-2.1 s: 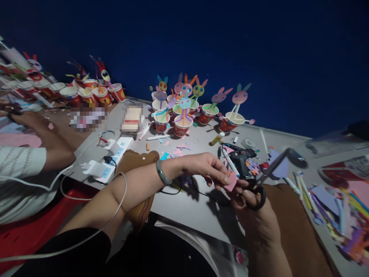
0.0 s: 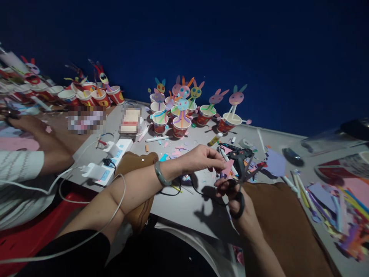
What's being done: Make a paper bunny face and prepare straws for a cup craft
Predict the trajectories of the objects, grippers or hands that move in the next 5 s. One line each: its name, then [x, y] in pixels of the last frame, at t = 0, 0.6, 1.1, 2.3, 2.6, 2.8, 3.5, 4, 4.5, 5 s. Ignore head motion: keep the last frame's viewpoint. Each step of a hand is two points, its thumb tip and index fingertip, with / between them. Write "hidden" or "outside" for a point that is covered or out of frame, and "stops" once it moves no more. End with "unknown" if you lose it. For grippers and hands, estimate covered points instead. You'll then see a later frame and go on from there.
left hand: [231, 167]/[223, 169] [232, 163]/[224, 164] [227, 160]/[222, 163] stops

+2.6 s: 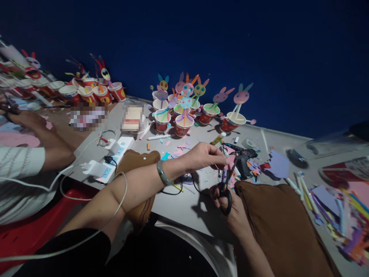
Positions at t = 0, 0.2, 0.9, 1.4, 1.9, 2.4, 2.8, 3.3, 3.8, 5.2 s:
right hand: [217, 192]/[217, 199] [215, 190]/[217, 199] [217, 190]/[219, 203] [216, 189]/[217, 199] [215, 188]/[217, 196] [215, 187]/[216, 195] [215, 188]/[216, 196] [215, 187]/[216, 196] [219, 191]/[217, 199] [228, 192]/[225, 199]

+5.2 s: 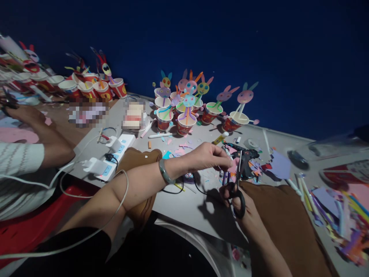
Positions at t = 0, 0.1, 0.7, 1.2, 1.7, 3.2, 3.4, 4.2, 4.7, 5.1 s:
black scissors: [236, 185] [236, 184] [234, 183] [235, 183] [237, 185] [246, 169] [244, 158] [247, 153] [244, 153] [237, 163]
small pink paper piece: [232, 166] [232, 166] [234, 169] [234, 169] [234, 171] [229, 160] [227, 154] [210, 137] [213, 144] [215, 147]
left hand: [234, 164]/[229, 166] [235, 165]/[230, 167] [235, 167]/[229, 168] [235, 167]/[230, 169] [235, 169]/[231, 170] [231, 160]/[225, 162] [231, 154]/[224, 156] [211, 139]/[208, 140] [215, 147]/[210, 142] [218, 152]/[213, 144]
right hand: [231, 193]/[227, 200] [229, 191]/[227, 199] [226, 190]/[226, 198] [226, 190]/[227, 199] [227, 195]/[229, 202] [238, 176]/[248, 185] [233, 166]/[242, 171] [249, 154]/[259, 159] [253, 159]/[255, 159] [240, 155]/[240, 157]

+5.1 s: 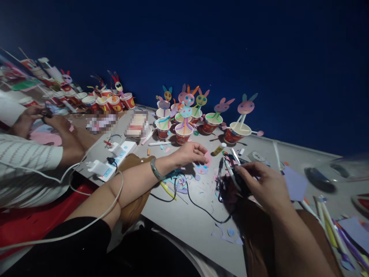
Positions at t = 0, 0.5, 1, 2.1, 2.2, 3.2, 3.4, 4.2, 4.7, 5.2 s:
small pink paper piece: [208, 157] [215, 170] [215, 172] [212, 170] [211, 170] [211, 171] [211, 170] [216, 164] stops
left hand: [210, 162]/[206, 154] [219, 170]/[212, 164] [217, 176]/[215, 178] [218, 179]/[214, 184] [219, 180]/[215, 184] [213, 176]/[212, 170] [213, 175]/[212, 167] [215, 166]/[213, 159] [215, 167]/[212, 165] [212, 145]/[207, 155]
right hand: [236, 167]/[237, 169] [216, 166]/[218, 171] [216, 167]/[219, 172] [212, 169]/[214, 172] [211, 169]/[214, 173] [210, 169]/[214, 174] [211, 167]/[214, 171] [211, 167]/[216, 174] [215, 165]/[219, 172] [215, 165]/[219, 172]

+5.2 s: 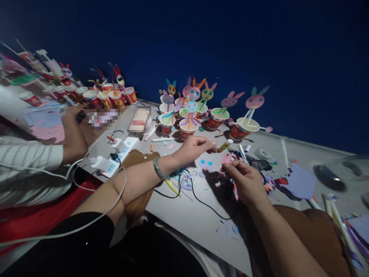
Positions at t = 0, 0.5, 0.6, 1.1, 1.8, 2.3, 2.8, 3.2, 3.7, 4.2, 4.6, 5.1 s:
small pink paper piece: [225, 160] [221, 163] [220, 165] [221, 163] [220, 159] [219, 160] [220, 160] [217, 154] [211, 155] [212, 156] [212, 155] hidden
yellow glue stick: [225, 145] [225, 145] [225, 145] [225, 145] [225, 145] [225, 145] [225, 145] [225, 145] [225, 147] [233, 145] [229, 153] [219, 153]
left hand: [220, 142]/[214, 151] [222, 157]/[220, 159] [223, 161]/[220, 161] [222, 162]/[218, 163] [218, 159]/[215, 160] [219, 160]/[216, 162] [221, 158]/[214, 159] [216, 152]/[213, 154] [209, 152]/[208, 154] [209, 151]/[210, 154] stops
right hand: [222, 162]/[226, 170] [216, 165]/[220, 172] [215, 166]/[219, 172] [216, 165]/[219, 171] [219, 161]/[220, 168] [216, 162]/[217, 168] [216, 162]/[219, 169] [217, 161]/[221, 165] [221, 147]/[229, 148] [226, 147]/[230, 146] [222, 154]/[224, 151] [213, 155]/[215, 154]

